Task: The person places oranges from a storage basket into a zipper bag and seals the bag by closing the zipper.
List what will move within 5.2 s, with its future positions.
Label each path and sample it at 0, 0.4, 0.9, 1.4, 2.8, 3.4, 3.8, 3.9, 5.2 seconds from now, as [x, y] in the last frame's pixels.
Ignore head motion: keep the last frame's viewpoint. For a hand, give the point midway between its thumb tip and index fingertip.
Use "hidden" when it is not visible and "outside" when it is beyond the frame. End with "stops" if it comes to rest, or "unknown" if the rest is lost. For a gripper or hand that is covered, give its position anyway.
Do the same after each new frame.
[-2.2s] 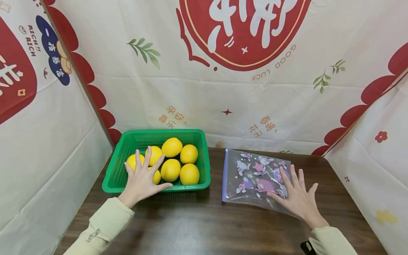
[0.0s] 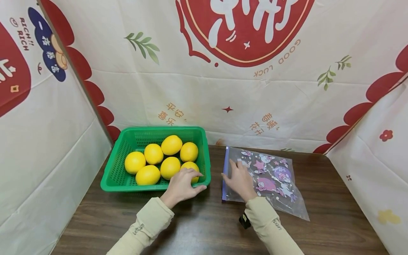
clear printed zipper bag: [261, 179] [262, 179] [262, 179] [262, 179] [259, 176] [255, 178] [252, 178] [251, 178] [240, 177]
left hand: [211, 182] [212, 184] [211, 184] [211, 184] [211, 184] [211, 183] [212, 180] [216, 170] [226, 174]
right hand: [233, 167] [232, 169] [231, 175] [231, 174] [242, 170] [246, 173] [245, 174] [244, 174] [250, 176]

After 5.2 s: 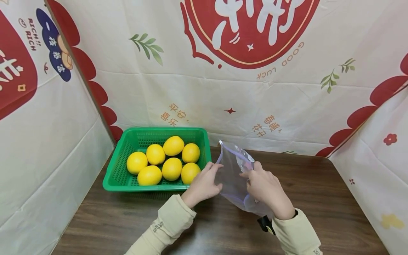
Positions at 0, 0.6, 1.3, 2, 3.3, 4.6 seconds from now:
orange: [191, 173] [191, 173] [191, 173] [192, 173] [192, 174] [207, 167]
left hand: [228, 175] [225, 177] [231, 180] [205, 163] [203, 172] [217, 166]
right hand: [252, 178] [274, 180] [264, 172] [253, 170] stops

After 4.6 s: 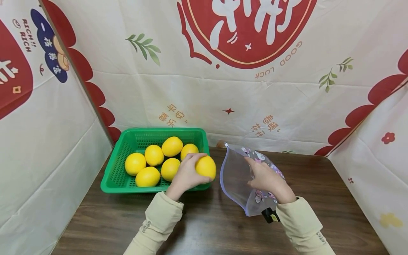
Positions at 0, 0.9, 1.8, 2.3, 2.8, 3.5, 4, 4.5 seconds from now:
orange: [205, 168] [229, 179] hidden hidden hidden hidden hidden hidden
orange: [170, 169] [170, 169] [170, 169] [170, 169] [172, 170] [173, 170] [173, 170] [177, 158]
left hand: [216, 167] [239, 176] [231, 167] [200, 150] [188, 162] [186, 169] [186, 170] [189, 158]
right hand: [253, 170] [254, 167] [262, 163] stops

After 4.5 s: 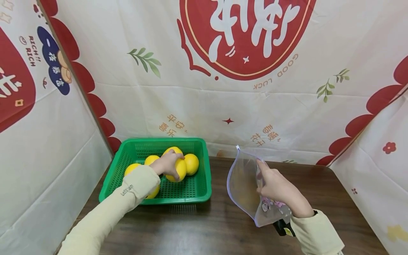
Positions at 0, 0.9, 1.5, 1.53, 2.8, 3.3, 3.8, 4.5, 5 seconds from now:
orange: [176, 169] [231, 178] [233, 187] [233, 187] [247, 193] stops
left hand: [189, 169] [240, 176] [244, 186] [244, 185] [209, 170] [168, 173] [163, 179] [164, 186] [161, 185]

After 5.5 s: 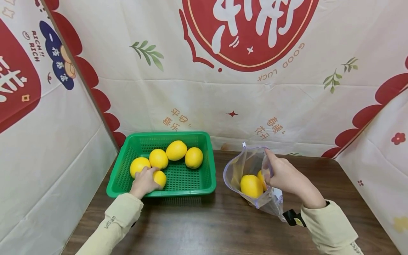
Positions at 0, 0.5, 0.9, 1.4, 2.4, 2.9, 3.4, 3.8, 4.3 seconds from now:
orange: [263, 179] [262, 179] [262, 179] [262, 179] [257, 175] stops
orange: [155, 180] [168, 170] [204, 163] [241, 171] [241, 176] [236, 184] stops
left hand: [167, 178] [179, 167] [214, 159] [251, 166] [251, 167] [236, 166] [177, 147] [153, 153] [153, 162]

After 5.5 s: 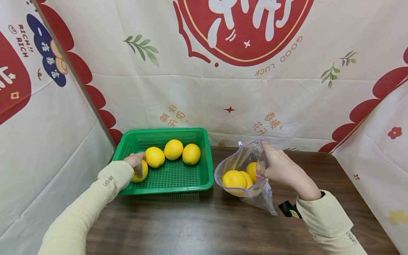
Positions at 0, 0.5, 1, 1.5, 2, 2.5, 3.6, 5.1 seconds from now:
orange: [138, 170] [137, 170] [148, 160] [184, 155] [222, 165] [237, 171] [254, 170] [254, 169]
left hand: [151, 167] [150, 167] [157, 156] [188, 150] [225, 159] [244, 163] [191, 134] [162, 155]

